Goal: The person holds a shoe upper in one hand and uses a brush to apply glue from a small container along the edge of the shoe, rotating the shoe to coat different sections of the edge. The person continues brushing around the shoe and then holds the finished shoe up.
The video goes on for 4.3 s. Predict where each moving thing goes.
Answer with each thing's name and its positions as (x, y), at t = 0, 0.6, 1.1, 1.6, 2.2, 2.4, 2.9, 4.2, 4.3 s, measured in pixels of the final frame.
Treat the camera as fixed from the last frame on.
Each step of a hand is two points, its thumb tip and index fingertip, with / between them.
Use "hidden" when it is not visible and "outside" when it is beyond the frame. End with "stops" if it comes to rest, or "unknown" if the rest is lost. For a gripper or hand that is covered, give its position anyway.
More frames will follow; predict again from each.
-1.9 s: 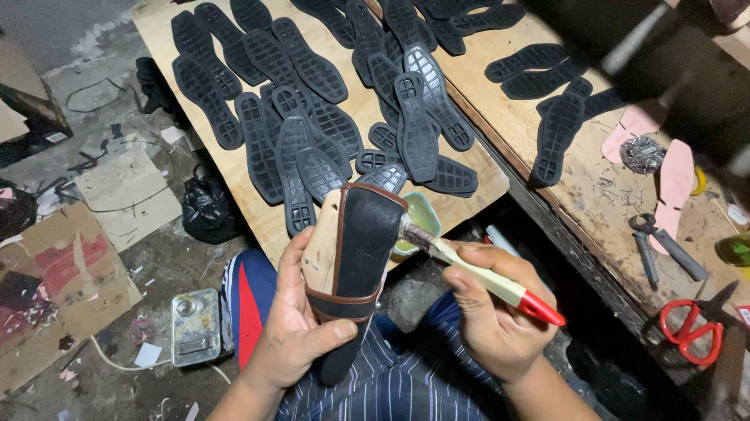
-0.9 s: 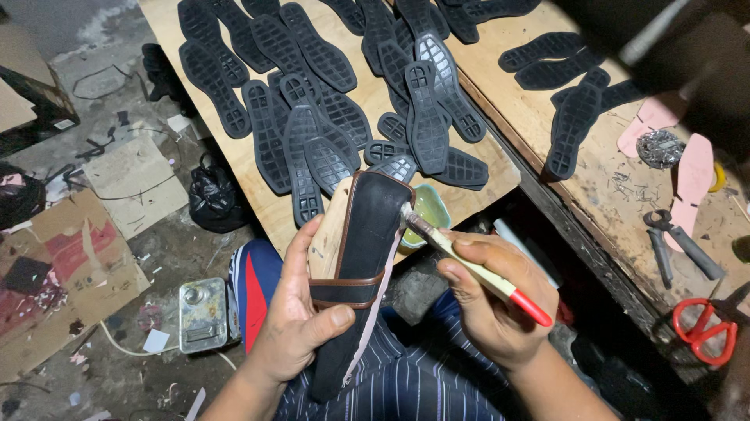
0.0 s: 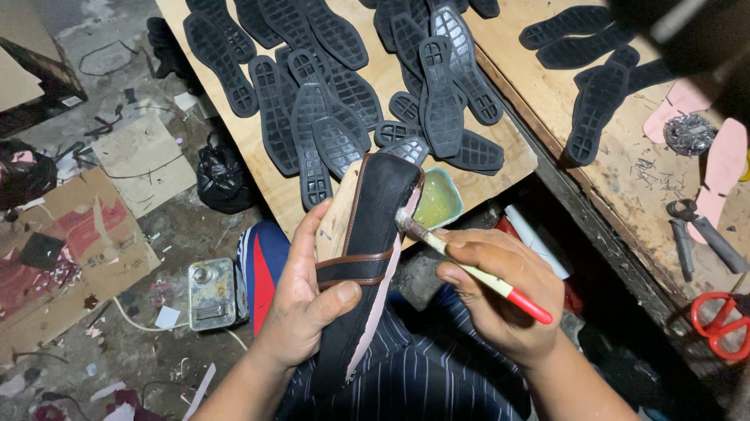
black shoe upper with brown strap on wooden last: (361, 262) (361, 257) (362, 257) (357, 252) (354, 249) (358, 249) (358, 249) (340, 250) (330, 252)
cream glue brush with red tip: (473, 269) (485, 269) (483, 261) (472, 273) (475, 278) (478, 263) (453, 290) (470, 220) (464, 203)
left hand: (354, 285)/(333, 202) (354, 282)/(333, 199) (358, 283)/(331, 199) (355, 279)/(325, 197) (345, 271)/(321, 192) (356, 279)/(323, 191) (354, 265)/(320, 196) (327, 239)/(315, 209) (300, 240)/(314, 217)
right hand: (443, 269)/(459, 248) (455, 274)/(466, 252) (452, 264)/(462, 244) (439, 280)/(451, 259) (450, 284)/(454, 263) (455, 270)/(459, 248) (421, 291)/(435, 271) (452, 226)/(460, 214) (449, 206)/(456, 195)

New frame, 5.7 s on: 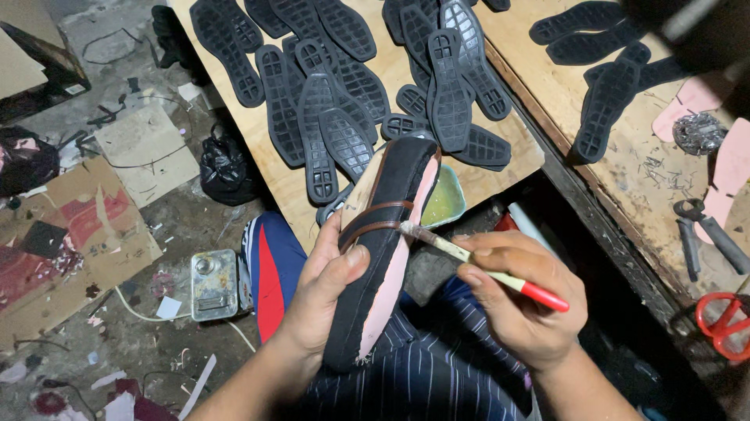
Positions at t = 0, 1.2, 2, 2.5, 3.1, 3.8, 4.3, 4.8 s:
black shoe upper with brown strap on wooden last: (379, 246) (371, 232) (364, 221) (379, 235) (379, 229) (371, 228) stops
cream glue brush with red tip: (485, 268) (481, 262) (464, 283) (490, 268) (472, 276) (455, 323) (471, 277) (466, 289)
left hand: (360, 250)/(374, 202) (353, 247)/(351, 184) (363, 244)/(338, 179) (355, 255)/(340, 189) (359, 250)/(336, 184) (359, 236)/(329, 185) (364, 231)/(350, 185) (364, 224)/(341, 181)
right hand: (467, 273)/(488, 258) (470, 267)/(481, 248) (447, 288)/(460, 270) (455, 260)/(463, 242) (435, 271)/(441, 254) (412, 312)/(421, 291) (431, 270)/(441, 253) (425, 281)/(434, 262)

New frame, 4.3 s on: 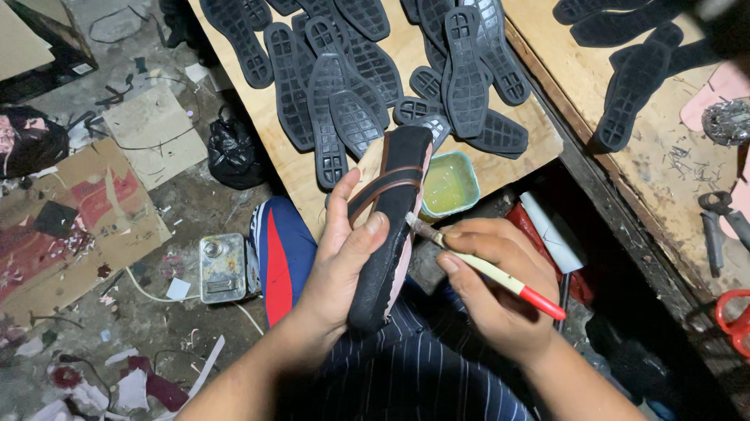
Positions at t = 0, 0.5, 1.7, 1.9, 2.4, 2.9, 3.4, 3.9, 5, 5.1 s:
black shoe upper with brown strap on wooden last: (387, 222) (382, 219) (359, 204) (339, 213) (286, 224) (310, 224) (391, 216) (388, 213) (382, 212) (381, 213)
cream glue brush with red tip: (486, 268) (481, 280) (537, 194) (525, 189) (465, 178) (491, 211) (521, 259) (516, 258) (511, 313) (516, 311)
left hand: (375, 218)/(362, 170) (376, 211)/(352, 166) (336, 277)/(370, 221) (350, 252)/(354, 213) (300, 251)/(289, 206) (347, 256)/(287, 178) (415, 247)/(386, 207) (410, 244)/(389, 205) (403, 248)/(391, 197) (401, 247)/(389, 195)
right hand: (444, 260)/(455, 242) (438, 270)/(448, 252) (515, 217)/(536, 163) (512, 213)/(523, 163) (452, 190)/(460, 179) (481, 214)/(485, 209) (511, 265)/(522, 238) (507, 257)/(505, 238) (490, 319)/(498, 296) (497, 316)/(498, 293)

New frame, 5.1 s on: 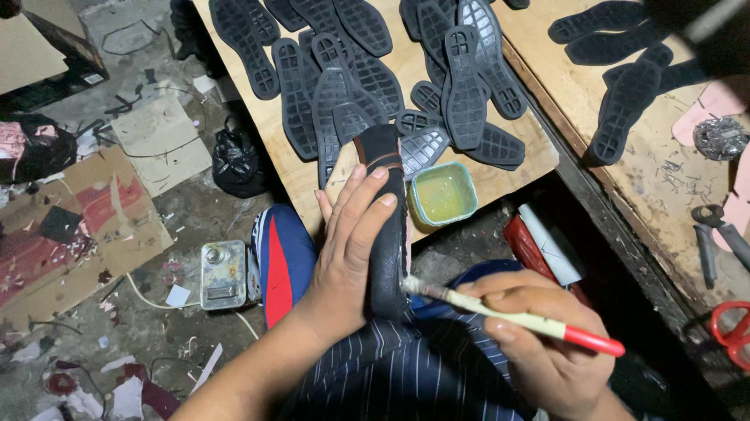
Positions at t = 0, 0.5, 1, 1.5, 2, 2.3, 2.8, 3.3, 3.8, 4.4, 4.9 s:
black shoe upper with brown strap on wooden last: (382, 220) (387, 220) (385, 224) (388, 225) (385, 227) (389, 227) (387, 227) (385, 227) (389, 234) (400, 241) (403, 246)
cream glue brush with red tip: (512, 317) (509, 274) (510, 309) (506, 276) (509, 306) (506, 267) (501, 280) (501, 294) (515, 302) (523, 290) (539, 295)
left hand: (400, 254)/(390, 202) (398, 254)/(399, 200) (392, 259)/(396, 197) (405, 268)/(398, 199) (410, 269)/(390, 194) (413, 275)/(394, 195) (409, 265)/(391, 192) (407, 260)/(385, 187) (410, 276)/(389, 189) (418, 285)/(399, 190) (417, 288)/(404, 195)
right hand: (494, 322)/(495, 299) (492, 284)/(499, 263) (492, 318)/(494, 295) (495, 284)/(495, 263) (487, 316)/(491, 294) (491, 273)/(497, 261) (487, 288)/(492, 270) (484, 302)/(488, 280) (492, 309)/(497, 289) (500, 299)/(512, 276) (511, 303)/(521, 279)

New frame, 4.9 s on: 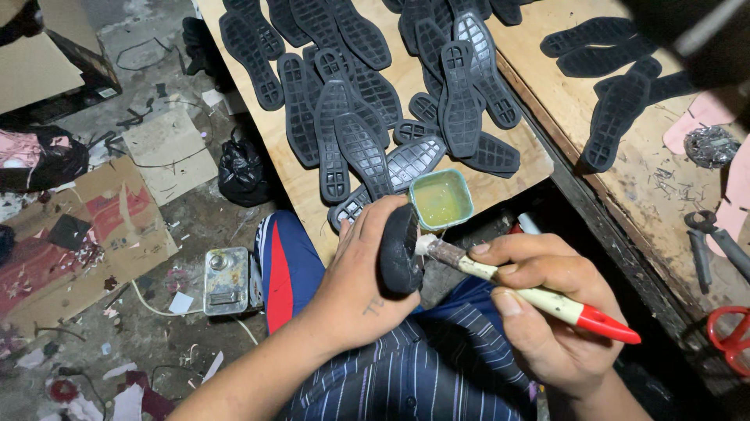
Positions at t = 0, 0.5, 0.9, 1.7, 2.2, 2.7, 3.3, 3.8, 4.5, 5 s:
black shoe upper with brown strap on wooden last: (400, 248) (400, 250) (402, 252) (400, 253) (396, 252) (397, 252) (393, 238) (384, 233) (390, 244) (390, 242)
cream glue brush with red tip: (527, 291) (512, 296) (520, 291) (509, 301) (490, 311) (513, 317) (539, 281) (506, 303) (508, 252) (502, 271)
left hand: (413, 289)/(400, 198) (413, 288)/(405, 202) (416, 294)/(410, 210) (420, 291)/(414, 224) (428, 300)/(420, 238) (412, 292)/(406, 203) (411, 267)/(397, 200) (405, 265)/(386, 192) (411, 298)/(389, 187) (412, 291)/(389, 186)
right hand: (501, 299)/(510, 275) (489, 302)/(496, 281) (498, 299)/(504, 274) (485, 306)/(492, 285) (467, 317)/(477, 301) (489, 324)/(502, 303) (516, 284)/(528, 269) (485, 308)/(494, 287) (479, 258)/(493, 245) (472, 273)/(487, 256)

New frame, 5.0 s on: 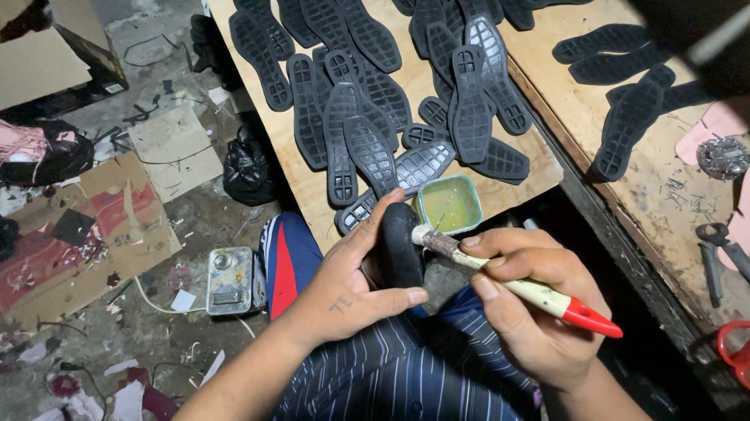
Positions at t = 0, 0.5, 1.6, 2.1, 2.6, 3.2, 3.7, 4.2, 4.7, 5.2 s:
black shoe upper with brown strap on wooden last: (400, 249) (399, 249) (339, 244) (388, 257) (389, 256) (388, 256) (384, 254) (380, 256) stops
cream glue brush with red tip: (516, 283) (503, 294) (502, 209) (541, 221) (540, 214) (544, 215) (535, 222) (517, 228) (519, 227) (505, 234)
left hand: (421, 299)/(399, 192) (422, 297)/(400, 193) (303, 224)/(349, 214) (374, 276)/(391, 211) (378, 287)/(392, 212) (377, 292)/(389, 216) (375, 296)/(384, 216) (373, 291)/(381, 216) (368, 287)/(380, 216) (370, 285)/(382, 217)
right hand: (484, 284)/(501, 268) (471, 297)/(487, 278) (496, 214)/(500, 204) (531, 232)/(546, 205) (536, 218)/(540, 197) (540, 220)/(543, 201) (529, 230)/(533, 209) (506, 237)/(515, 218) (506, 235)/(518, 218) (491, 241)/(502, 223)

